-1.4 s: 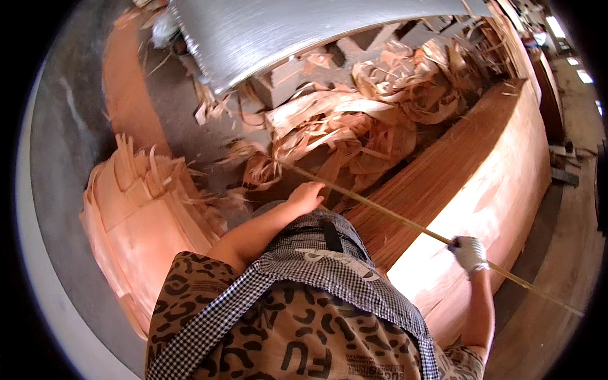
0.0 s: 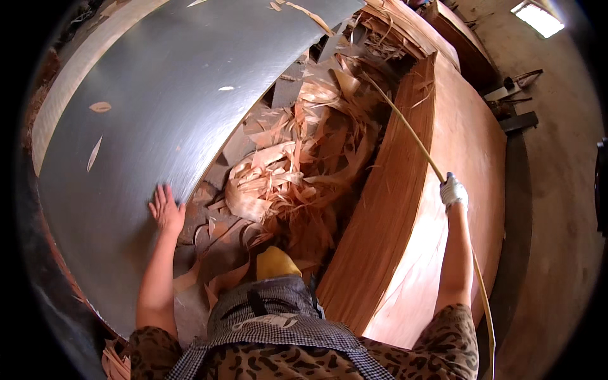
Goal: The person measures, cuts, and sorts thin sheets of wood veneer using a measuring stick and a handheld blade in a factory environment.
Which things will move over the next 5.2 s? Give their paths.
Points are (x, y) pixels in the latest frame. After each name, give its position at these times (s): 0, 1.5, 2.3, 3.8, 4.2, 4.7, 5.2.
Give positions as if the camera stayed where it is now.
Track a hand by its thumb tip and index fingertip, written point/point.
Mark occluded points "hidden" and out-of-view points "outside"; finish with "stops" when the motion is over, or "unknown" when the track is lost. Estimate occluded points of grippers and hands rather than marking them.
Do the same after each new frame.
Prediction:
long bamboo stick: (438, 174) (422, 276) outside outside (314, 372) (355, 374) (335, 355)
heap of veneer scraps: (275, 176) (262, 190) (255, 227) (202, 253) (203, 243) (202, 262) (206, 241)
left hand: (180, 206)/(167, 188) (195, 199)/(187, 190) (320, 345)/(318, 341) (306, 356)/(304, 356) (309, 319)/(307, 319) (354, 346)/(348, 343) (328, 327)/(322, 323)
right hand: (446, 185)/(446, 183) (441, 299)/(446, 295) outside outside outside outside outside

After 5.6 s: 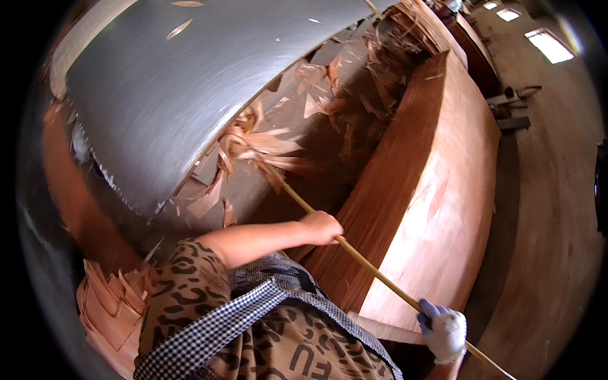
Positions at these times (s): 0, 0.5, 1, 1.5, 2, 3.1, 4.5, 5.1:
long bamboo stick: (367, 264) (355, 247) (381, 286) (272, 254) (136, 205) hidden hidden hidden
heap of veneer scraps: (249, 142) (239, 143) (244, 166) (244, 166) hidden hidden hidden hidden
small dark hand blade: hidden hidden hidden (459, 234) (205, 101) (51, 90) hidden (46, 91)
left hand: (338, 240)/(326, 236) (300, 189)/(301, 187) (349, 285)/(344, 279) (174, 274)/(170, 268) (85, 251)/(84, 250) unknown
right hand: (420, 316)/(422, 302) (404, 297)/(407, 289) (500, 301)/(502, 295) (439, 234)/(451, 222) (192, 109)/(203, 90) (49, 94)/(51, 92) unknown

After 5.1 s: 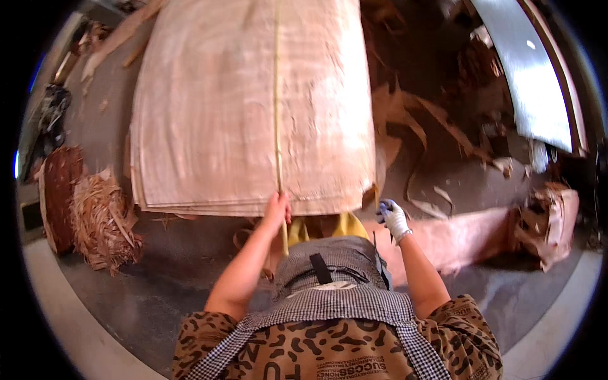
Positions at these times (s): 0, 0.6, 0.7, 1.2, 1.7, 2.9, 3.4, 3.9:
long bamboo stick: (277, 95) (303, 104) stops
large pale veneer sheet: (257, 95) (257, 95) (305, 112) (311, 120) (320, 114) (277, 116) (278, 113) (280, 111)
small dark hand blade: (383, 207) (374, 191) (369, 190) (368, 188) (382, 188) (358, 186) stops
left hand: (285, 195)/(287, 202) (298, 240)/(298, 238) (303, 242)/(303, 240) (323, 225)/(323, 222) (347, 195)/(348, 195) (327, 167)/(329, 167) (346, 178)/(346, 174) (346, 173)/(343, 176)
right hand: (378, 206)/(377, 203) (373, 192)/(374, 188) (369, 190)/(370, 187) (365, 190)/(367, 186) (380, 188)/(383, 186) (347, 187)/(353, 182) (347, 184)/(348, 181) (358, 183)/(356, 184)

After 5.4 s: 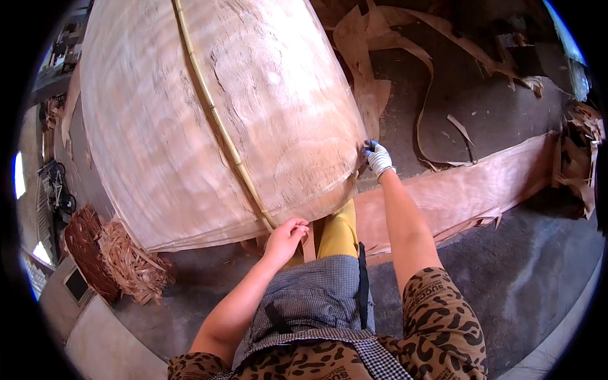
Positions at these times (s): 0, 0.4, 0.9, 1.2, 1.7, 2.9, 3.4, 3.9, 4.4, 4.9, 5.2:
long bamboo stick: (201, 84) (201, 84) (201, 84) (201, 84) (245, 244) hidden hidden hidden hidden hidden hidden
large pale veneer sheet: (214, 100) (210, 97) (166, 69) (149, 59) (143, 76) (109, 80) outside hidden hidden hidden hidden
small dark hand blade: (368, 147) (373, 156) (342, 175) (329, 198) hidden (399, 332) (568, 261) hidden hidden hidden hidden
left hand: (300, 228)/(303, 225) (316, 211)/(318, 206) (271, 189)/(269, 197) (224, 199)/(224, 187) (171, 232)/(173, 227) (208, 241)/(217, 233) (285, 182)/(298, 182) (443, 56)/(449, 68) unknown
right hand: (361, 151)/(364, 145) (367, 159)/(370, 155) (331, 176)/(337, 164) (321, 189)/(319, 188) (272, 233)/(268, 226) (389, 318)/(395, 311) (568, 260)/(564, 251) unknown

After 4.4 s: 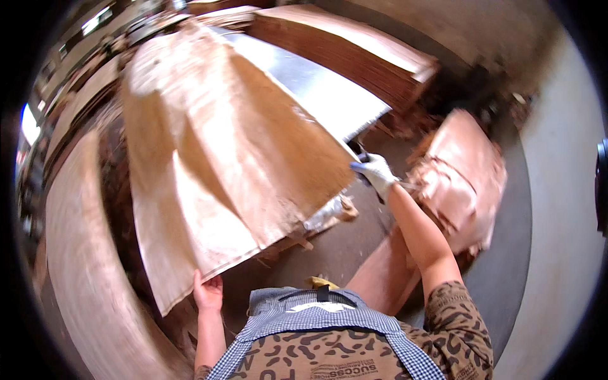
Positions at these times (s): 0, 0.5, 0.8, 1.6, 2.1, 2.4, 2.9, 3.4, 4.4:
long bamboo stick: hidden hidden hidden (358, 137) (338, 110) (326, 96) (307, 74) (277, 72) (237, 86)
large pale veneer sheet: (223, 147) (197, 136) (202, 126) (199, 117) (200, 120) (208, 114) (220, 112) (209, 116) (226, 124)
small dark hand blade: (365, 161) (368, 143) (355, 116) (370, 139) (367, 123) (365, 110) (396, 158) (370, 164) (352, 189)
left hand: (195, 271)/(203, 269) (223, 269)/(229, 266) (229, 236)/(237, 232) (229, 240)/(236, 236) (230, 257)/(233, 252) (219, 233)/(225, 231) (202, 242)/(209, 241) (199, 248)/(206, 247) (206, 246)/(214, 248)
right hand: (351, 166)/(356, 167) (356, 144)/(360, 146) (344, 120)/(349, 122) (362, 143)/(363, 143) (360, 127)/(362, 123) (358, 111)/(361, 112) (392, 159)/(395, 158) (365, 164)/(370, 165) (348, 189)/(352, 192)

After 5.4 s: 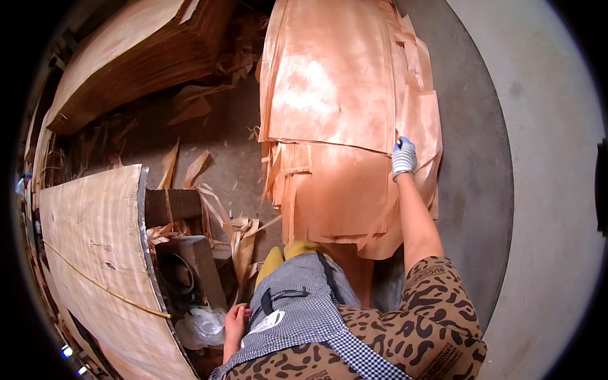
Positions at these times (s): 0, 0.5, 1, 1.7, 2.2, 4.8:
small dark hand blade: (398, 144) (383, 146) (356, 150) (413, 173) hidden (305, 323)
short reddish veneer piece: (331, 76) (313, 75) (259, 103) (295, 123) (317, 114) hidden
long reddish veneer strip: (351, 271) (351, 271) (351, 271) (351, 271) (351, 271) (329, 313)
left hand: (242, 307)/(246, 305) (253, 284)/(254, 281) (244, 226)/(248, 223) (288, 199)/(288, 194) (255, 254)/(257, 251) unknown
right hand: (398, 144)/(402, 139) (372, 123)/(376, 121) (328, 131)/(330, 123) (400, 164)/(402, 162) (353, 142)/(353, 143) (309, 326)/(307, 325)

